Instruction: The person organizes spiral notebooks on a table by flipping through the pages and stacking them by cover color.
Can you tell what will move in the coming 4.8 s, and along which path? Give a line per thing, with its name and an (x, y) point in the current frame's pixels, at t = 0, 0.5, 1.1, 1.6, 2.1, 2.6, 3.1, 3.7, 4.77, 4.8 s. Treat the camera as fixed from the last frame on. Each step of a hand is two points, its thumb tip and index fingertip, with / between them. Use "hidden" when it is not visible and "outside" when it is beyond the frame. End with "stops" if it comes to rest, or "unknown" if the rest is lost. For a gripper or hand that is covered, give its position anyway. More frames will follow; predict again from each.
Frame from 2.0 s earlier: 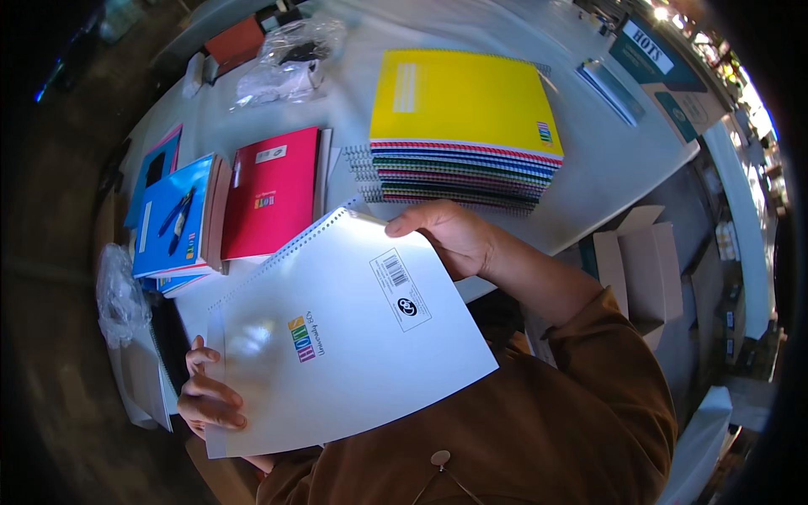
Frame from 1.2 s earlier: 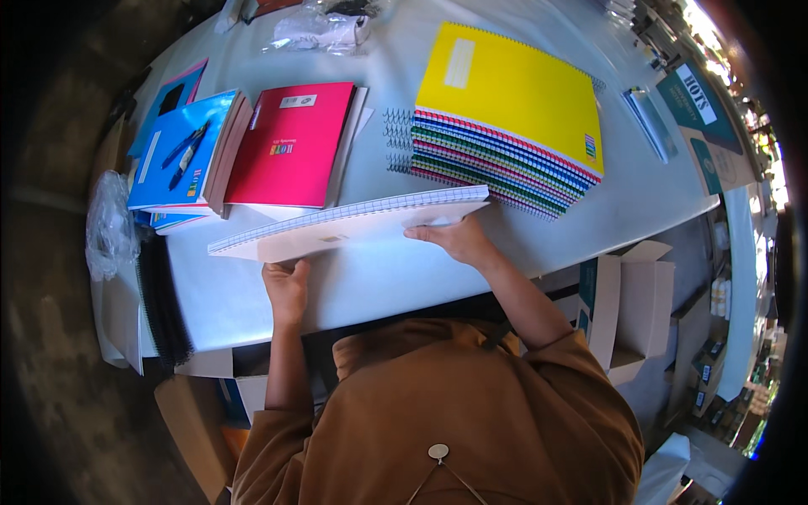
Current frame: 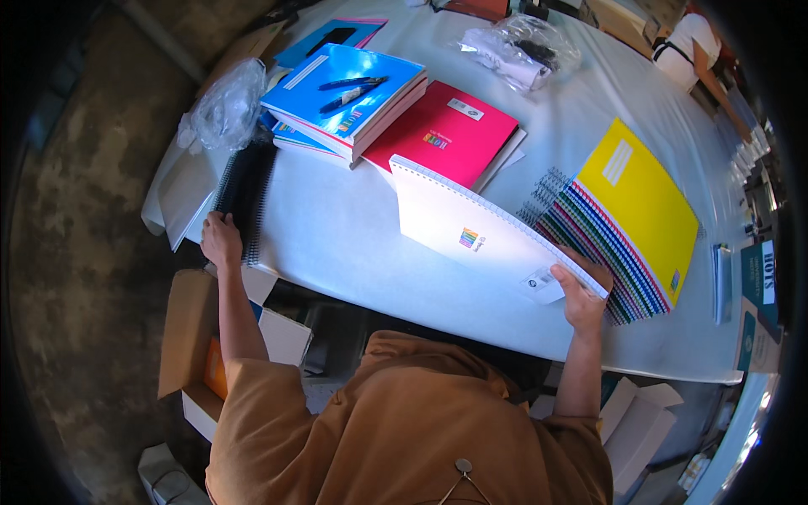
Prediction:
white notebook: (485, 235) (500, 231) (504, 237) (502, 243) (501, 246) (498, 253) (499, 250) (501, 253) (483, 267) (487, 265)
black spiral coil: hidden (296, 196) (360, 158) (371, 160) (390, 161) (408, 167) (410, 164) (425, 162) (407, 183) (409, 183)
left hand: (226, 213)/(214, 213) (293, 184)/(298, 179) (395, 159)/(386, 168) (404, 164)/(406, 146) (410, 168)/(416, 146) (406, 172)/(414, 162) (411, 170)/(412, 154) (426, 169)/(432, 146) (439, 238)/(397, 139) (441, 260)/(415, 167)
right hand: (555, 267)/(556, 247) (566, 264)/(568, 243) (567, 272)/(571, 251) (564, 280)/(569, 258) (560, 283)/(564, 260) (558, 285)/(561, 265) (557, 285)/(558, 266) (555, 302)/(556, 266) (522, 318)/(527, 293) (527, 316)/(534, 291)

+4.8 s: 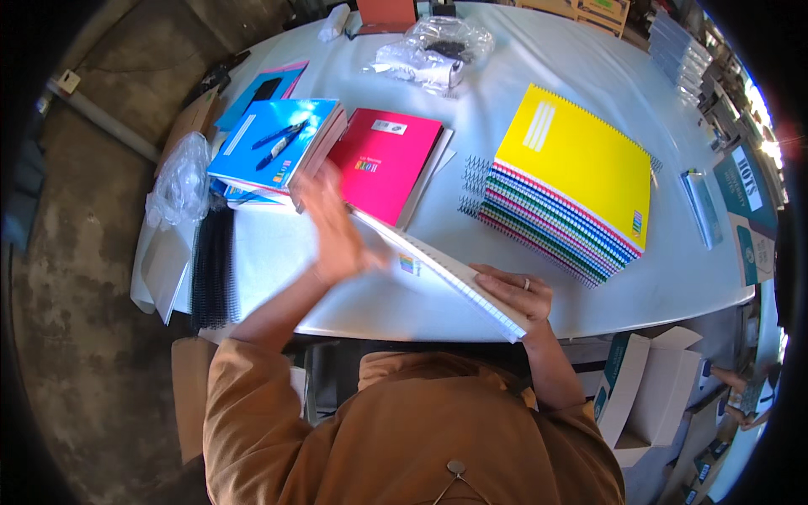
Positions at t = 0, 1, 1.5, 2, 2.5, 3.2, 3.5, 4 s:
white notebook: (429, 268) (446, 256) (431, 271) (421, 271) (432, 250) (427, 254) (422, 252) (374, 201)
black spiral coil: (335, 213) (392, 199) (387, 226) (341, 211) (342, 186) (355, 193) (352, 197) hidden
left hand: (387, 275)/(337, 197) (406, 164)/(377, 181) (391, 216)/(322, 137) (379, 243)/(325, 176) outside outside outside (615, 271)/(620, 246)
right hand: (484, 306)/(482, 280) (495, 281)/(498, 255) (476, 303)/(479, 277) (475, 305)/(480, 276) (489, 285)/(488, 263) (485, 282)/(487, 262) (479, 285)/(481, 271) (495, 287)/(497, 276)

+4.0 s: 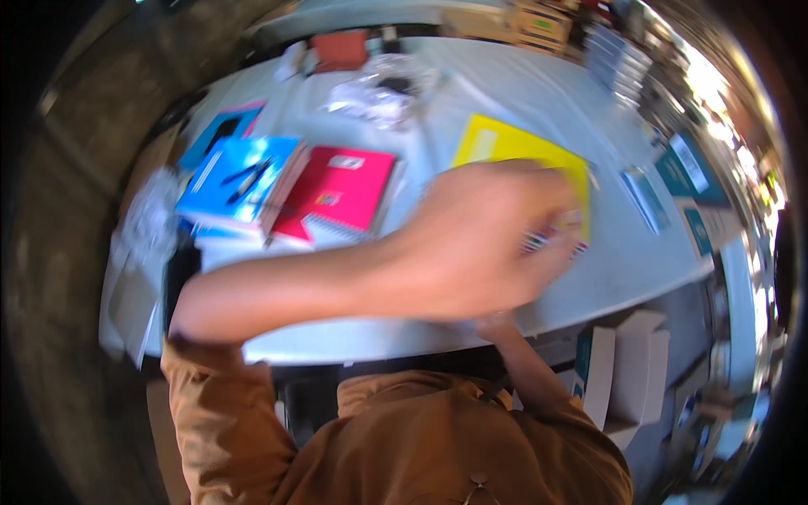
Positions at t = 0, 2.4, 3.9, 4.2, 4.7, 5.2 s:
white notebook: (335, 234) (478, 366) (429, 312) (438, 318) (436, 312) (412, 292)
black spiral coil: hidden hidden (364, 270) (394, 285) (377, 270) (386, 255)
left hand: (555, 248)/(556, 228) (393, 194)/(370, 206) (398, 317)/(371, 243) (426, 329)/(412, 246) (431, 346)/(425, 273) (445, 374)/(459, 315)
right hand: (455, 298)/(455, 288) (664, 449)/(699, 419) (455, 325)/(453, 302) (462, 329)/(461, 306) (456, 328)/(457, 309) (456, 314)/(459, 293)

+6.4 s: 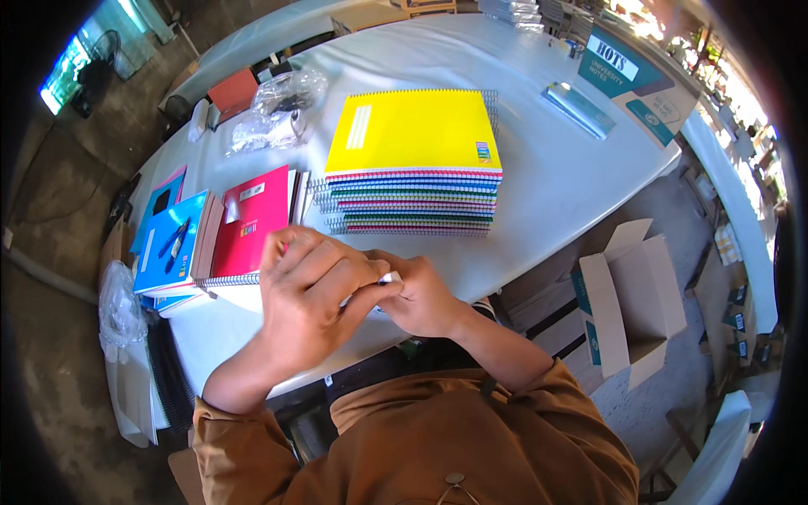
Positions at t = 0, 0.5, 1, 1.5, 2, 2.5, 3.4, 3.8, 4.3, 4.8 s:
white notebook: (246, 295) (421, 121) (411, 130) stops
pink notebook: (249, 221) (249, 221) (249, 221) (246, 235) (269, 352) (302, 270) (292, 295) (297, 285) (334, 268) (331, 274)
black spiral coil: (252, 279) (428, 167) (410, 171) stops
left hand: (382, 290)/(369, 258) (357, 166)/(357, 148) (323, 163)/(316, 162) (272, 288)/(270, 258) (207, 400)/(214, 394) (266, 313)/(251, 295) (192, 367)/(185, 376) (164, 366)/(154, 364) (216, 280)/(222, 276) (232, 258)/(238, 266)
right hand: (367, 289)/(354, 267) (493, 171)/(483, 147) (491, 146)/(495, 139) (482, 252)/(501, 220) (374, 274)/(330, 314) (363, 280)/(359, 264) (383, 266)/(374, 250) (386, 259)/(377, 242) (418, 248)/(410, 228) (421, 256)/(410, 239)

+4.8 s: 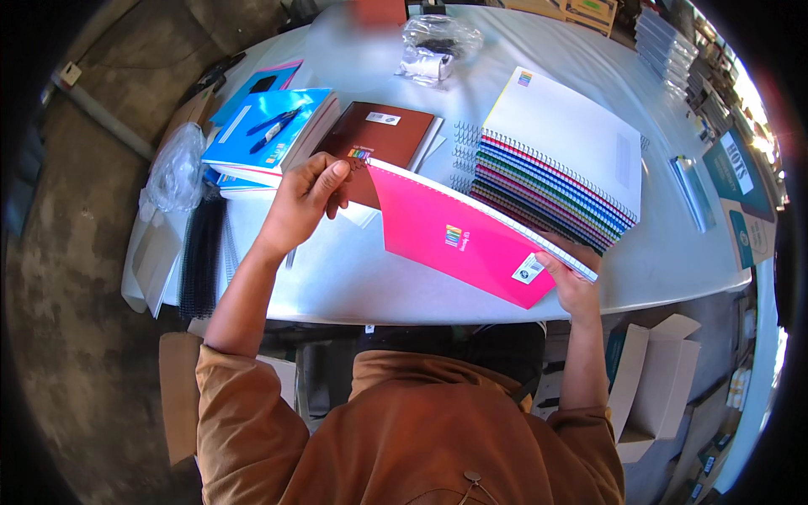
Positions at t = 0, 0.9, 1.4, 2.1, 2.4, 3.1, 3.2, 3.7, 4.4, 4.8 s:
pink notebook: (470, 236) (468, 256) (469, 256) (468, 250) (468, 253) (469, 247) (469, 247) (466, 250) (469, 245) (478, 241)
black spiral coil: (309, 189) (277, 226) (326, 183) (320, 178) (280, 214) (335, 183) (339, 186) (278, 227) (333, 177) (361, 173)
left hand: (349, 167)/(348, 179) (346, 184)/(355, 194) (355, 193)/(364, 180) (356, 192)/(361, 184) (351, 186)/(354, 193) (347, 186)/(360, 175) (344, 185)/(358, 182) (343, 198)/(356, 201) (359, 195)/(365, 179) (364, 185)/(363, 164)
right hand: (541, 257)/(538, 235) (536, 277)/(530, 251) (538, 268)/(535, 247) (537, 267)/(531, 240) (537, 268)/(528, 240) (539, 264)/(532, 238) (540, 265)/(532, 238) (543, 269)/(531, 243) (536, 266)/(529, 243) (535, 273)/(529, 247)

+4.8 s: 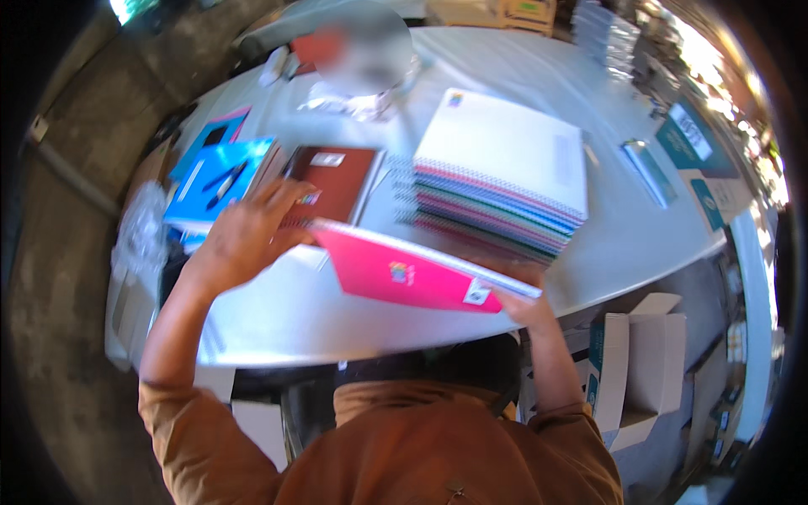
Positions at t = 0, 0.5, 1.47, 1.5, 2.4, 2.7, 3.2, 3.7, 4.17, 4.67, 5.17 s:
pink notebook: (417, 271) (418, 280) (399, 321) (393, 322) (416, 281) (416, 283) (392, 307) (379, 303) (392, 296) (396, 293) (383, 291)
black spiral coil: (297, 226) (308, 225) (261, 256) (253, 257) (255, 252) (300, 236) (296, 268) (266, 257) (295, 239) (293, 229) (332, 246)
left hand: (302, 237)/(298, 217) (306, 237)/(299, 219) (360, 280)/(323, 233) (357, 279)/(318, 234) (298, 244)/(296, 239) (315, 258)/(313, 237) (318, 256)/(229, 212) (344, 319)/(287, 251) (362, 300)/(305, 238) (401, 254)/(363, 247) (285, 315)/(387, 314)
right hand: (483, 289)/(471, 267) (470, 307)/(462, 276) (432, 346)/(420, 322) (428, 349)/(413, 324) (485, 287)/(483, 267) (483, 301)/(474, 277) (451, 332)/(442, 311) (442, 333)/(432, 306) (438, 327)/(432, 296) (449, 292)/(445, 259) (441, 314)/(426, 291)

